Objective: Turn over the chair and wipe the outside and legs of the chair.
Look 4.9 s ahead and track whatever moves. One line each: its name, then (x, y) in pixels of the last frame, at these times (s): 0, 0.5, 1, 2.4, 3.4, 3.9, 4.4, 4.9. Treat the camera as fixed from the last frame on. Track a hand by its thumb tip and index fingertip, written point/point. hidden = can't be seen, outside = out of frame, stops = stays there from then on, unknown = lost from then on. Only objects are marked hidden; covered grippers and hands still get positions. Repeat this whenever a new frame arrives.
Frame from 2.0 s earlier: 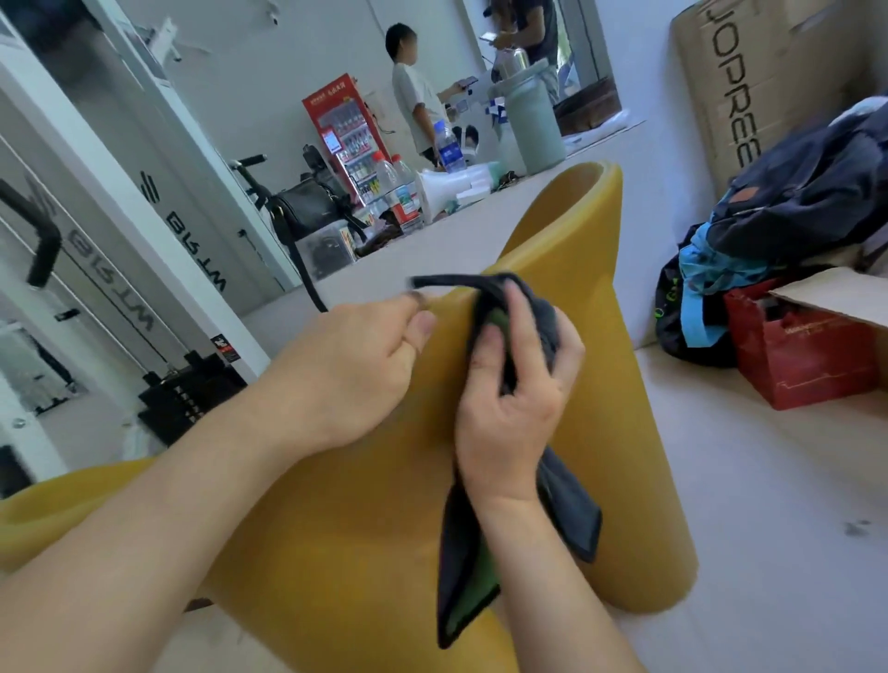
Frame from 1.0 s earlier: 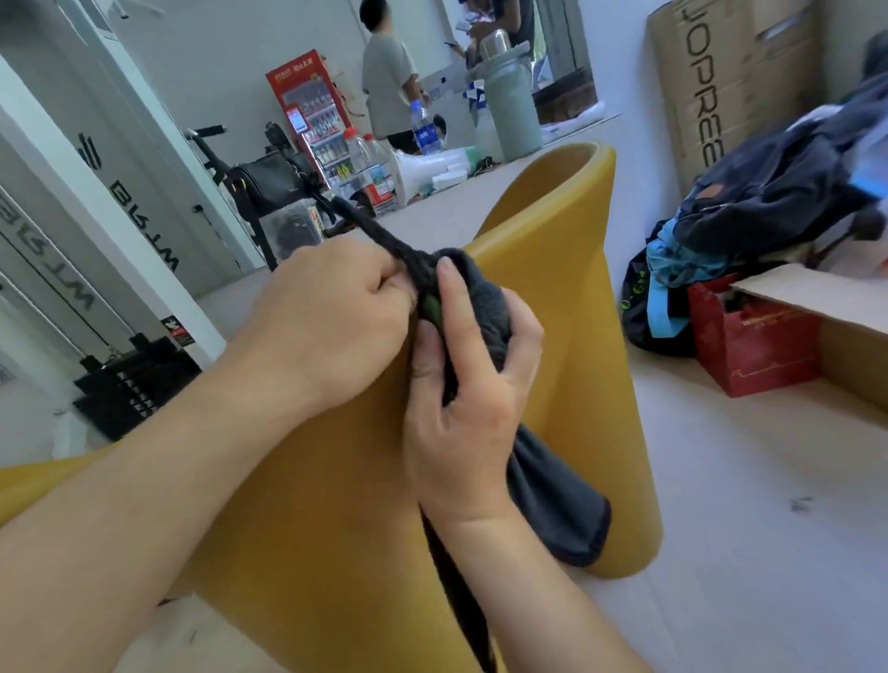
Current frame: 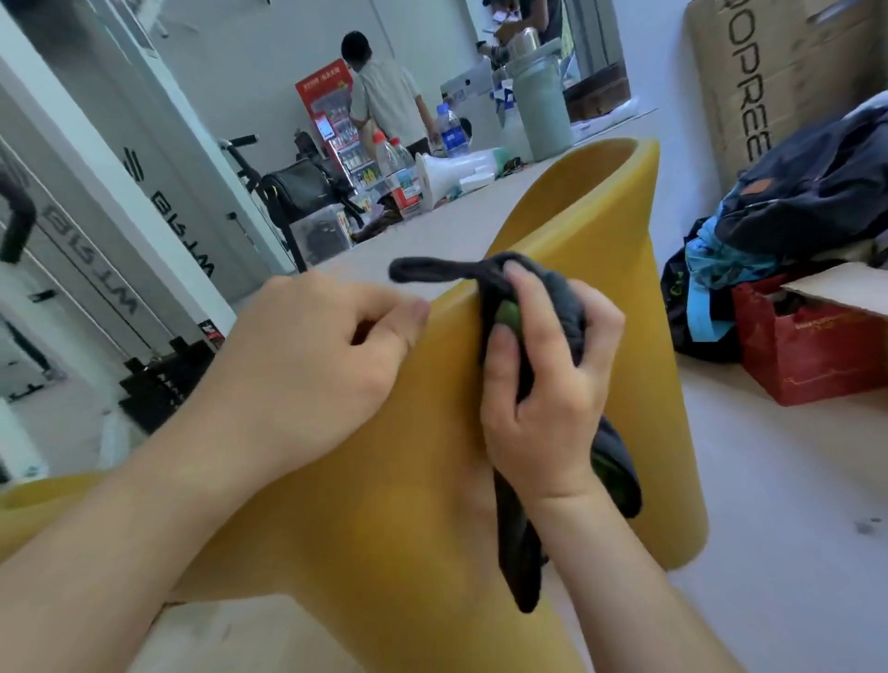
yellow plastic chair: (423, 437) (525, 419) (525, 419) (525, 419) (525, 419) (525, 419) (525, 419) (462, 405)
dark gray and green towel: (548, 368) (688, 438) (812, 465) (832, 601) outside (861, 658) (817, 443) (564, 237)
left hand: (428, 297)/(406, 350) (740, 362)/(673, 360) (624, 481)/(660, 490) (670, 560)/(634, 526) outside (660, 545)/(685, 581) (738, 371)/(771, 368) (504, 236)/(482, 293)
right hand: (517, 313)/(527, 260) (646, 312)/(603, 276) (846, 305)/(844, 290) (796, 324)/(768, 322) outside outside (808, 343)/(744, 299) (516, 234)/(548, 147)

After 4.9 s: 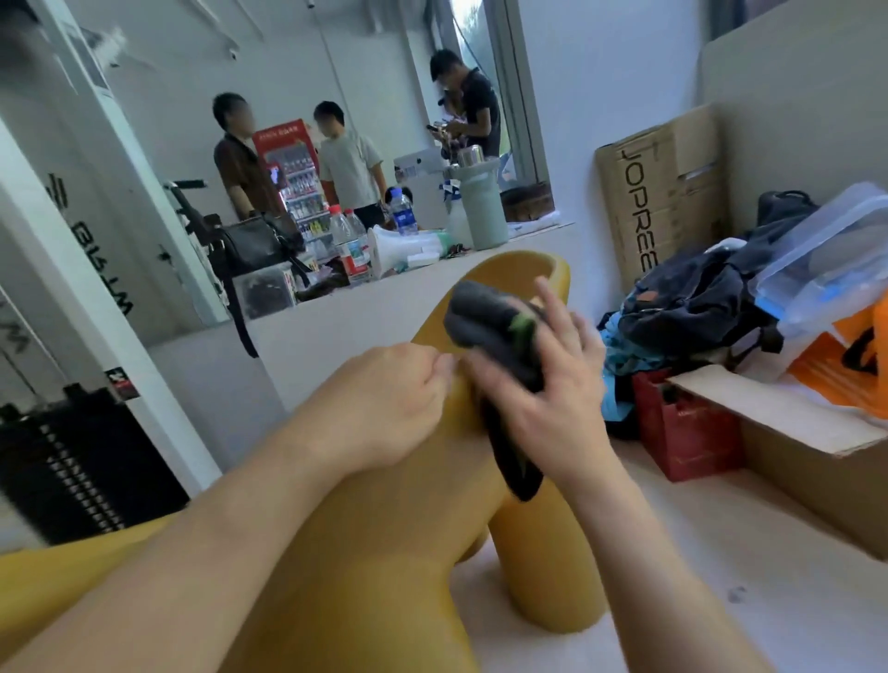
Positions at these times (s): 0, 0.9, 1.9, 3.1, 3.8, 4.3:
yellow plastic chair: (409, 500) (368, 516) (345, 550) (402, 640) (358, 614) (382, 567)
dark gray and green towel: (499, 361) (458, 459) (430, 405) (524, 413) (439, 483) (452, 494)
left hand: (453, 352)/(432, 398) (445, 361)/(422, 409) (351, 412)/(291, 475) (426, 438)/(360, 510) (432, 412)/(400, 455) (467, 358)/(426, 404)
right hand: (463, 357)/(491, 290) (426, 472)/(462, 442) (411, 428)/(444, 392) (502, 406)/(519, 394) (409, 497)/(421, 477) (423, 495)/(430, 486)

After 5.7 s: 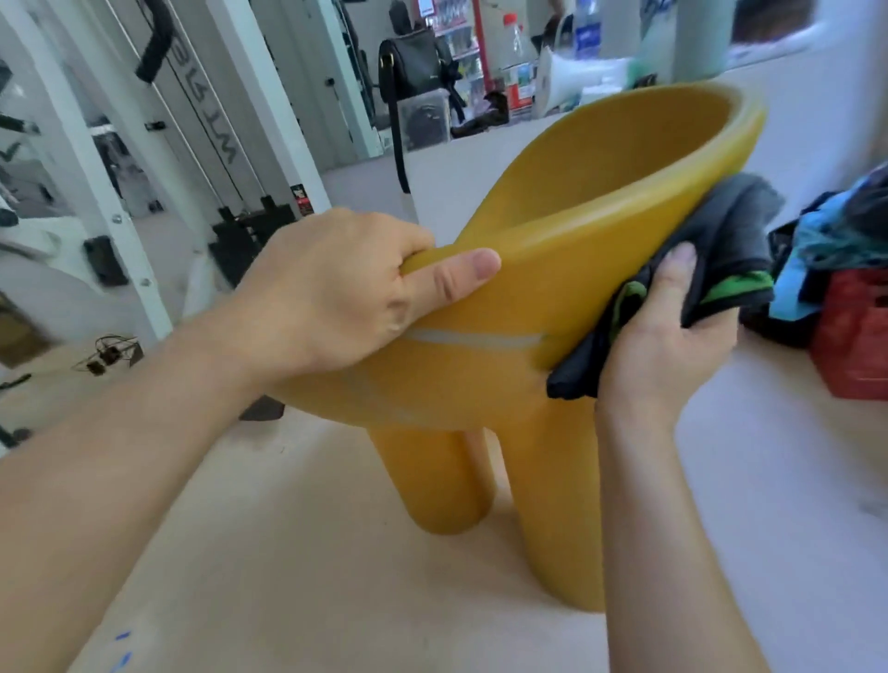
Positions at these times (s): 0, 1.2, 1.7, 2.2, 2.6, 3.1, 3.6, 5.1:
yellow plastic chair: (513, 347) (485, 332) (473, 334) (413, 342) (384, 373) (473, 357) (500, 341) (503, 332)
dark gray and green towel: (694, 264) (608, 229) (580, 308) (506, 282) (471, 203) (645, 317) (612, 284) (632, 240)
left hand: (503, 256)/(395, 306) (568, 168)/(538, 222) (581, 163)/(542, 220) (428, 211)/(366, 277) (447, 198)/(424, 229) (627, 157)/(600, 215) (599, 188)/(515, 254) (629, 161)/(607, 217)
right hand: (693, 250)/(698, 245) (587, 230)/(593, 218) (559, 306)/(572, 296) (486, 301)/(519, 266) (454, 237)/(479, 189) (662, 289)/(662, 282) (638, 248)/(633, 248) (617, 243)/(629, 234)

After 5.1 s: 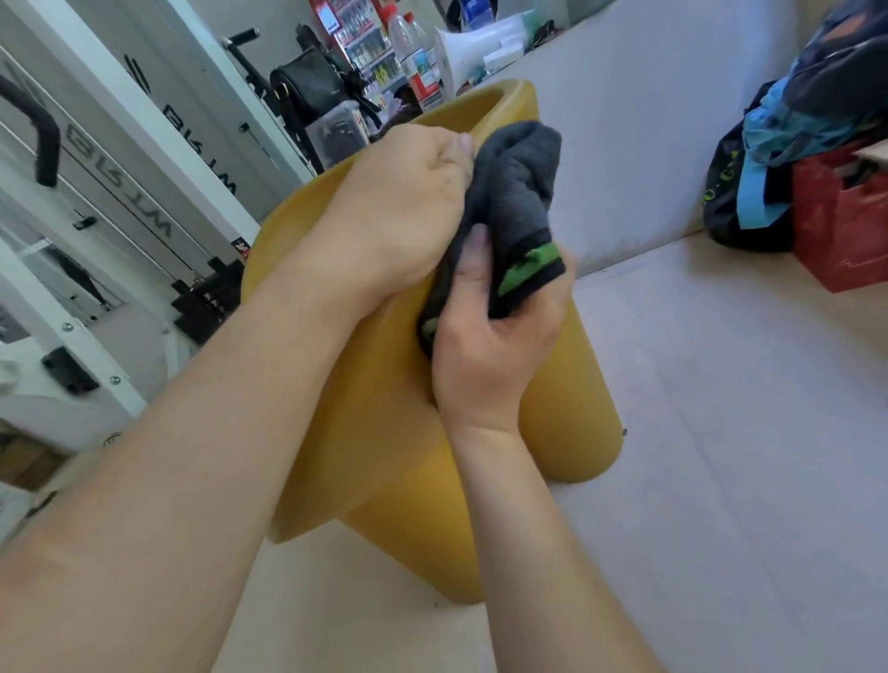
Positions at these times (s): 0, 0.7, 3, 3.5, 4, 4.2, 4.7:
yellow plastic chair: (402, 361) (432, 365) hidden (440, 275) (448, 280) (445, 289) (450, 278)
dark gray and green towel: (502, 222) (540, 265) hidden hidden (624, 357) (541, 421) (629, 342)
left hand: (476, 134)/(472, 203) (475, 246)/(465, 171) unknown
right hand: (487, 230)/(496, 217) (534, 254)/(547, 232) unknown

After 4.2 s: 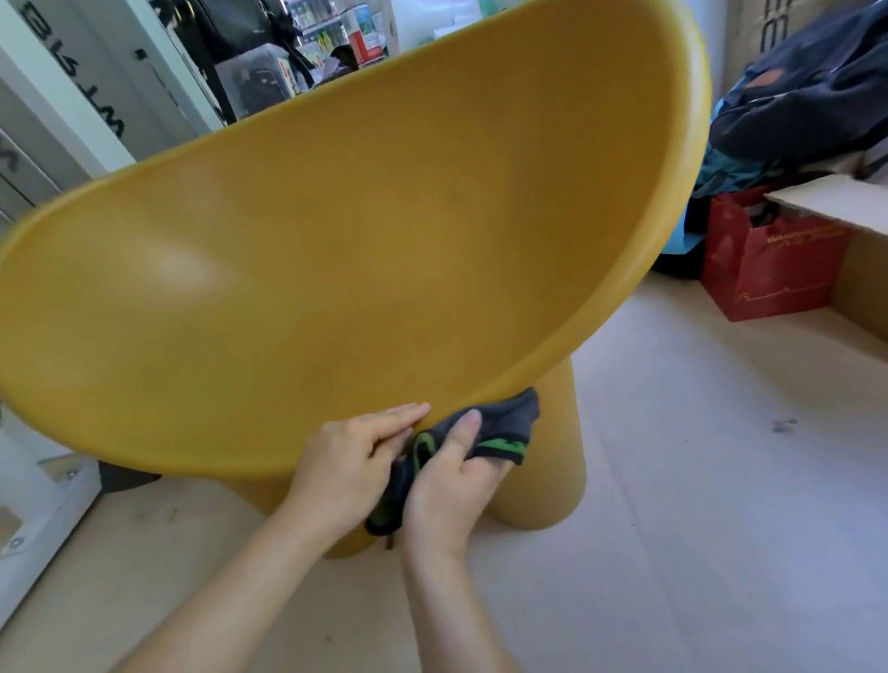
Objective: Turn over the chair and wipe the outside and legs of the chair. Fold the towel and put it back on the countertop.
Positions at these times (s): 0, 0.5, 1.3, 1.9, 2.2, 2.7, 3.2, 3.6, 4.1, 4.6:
yellow plastic chair: (368, 278) (372, 267) (377, 277) (388, 263) (395, 267) (419, 260) (445, 233) stops
dark gray and green towel: (465, 441) (570, 359) (557, 374) (543, 422) (551, 402) (622, 385) (492, 415) (431, 489) (301, 451) hidden
left hand: (405, 427)/(432, 402) (466, 382)/(481, 378) (541, 379)/(587, 299) (370, 460)/(366, 423) (376, 438)/(377, 404) (467, 392)/(457, 357) (489, 378)/(498, 373) (398, 503)/(397, 463) (331, 485)/(294, 447) unknown
right hand: (474, 409)/(494, 410) (556, 335)/(596, 340) (530, 394)/(585, 326) (528, 307)/(576, 325) (552, 313)/(578, 325) (631, 276)/(656, 286) (482, 308)/(469, 305) (347, 356)/(387, 372) (304, 390)/(322, 360) unknown

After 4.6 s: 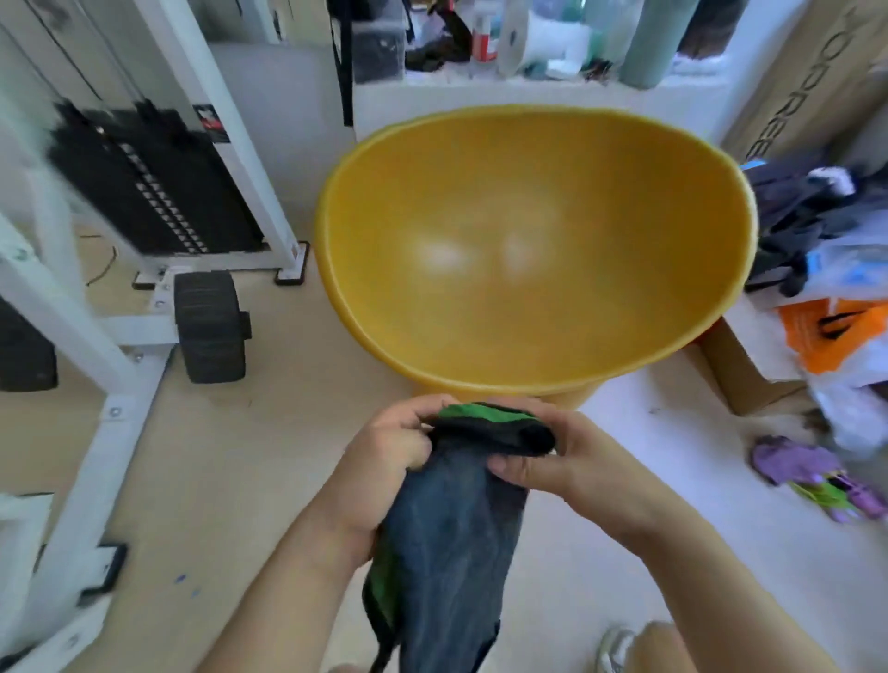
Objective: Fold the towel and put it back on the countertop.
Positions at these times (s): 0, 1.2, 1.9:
dark gray and green towel: (451, 527) outside outside
left hand: (430, 475)/(496, 434) outside outside
right hand: (481, 463)/(472, 413) outside outside

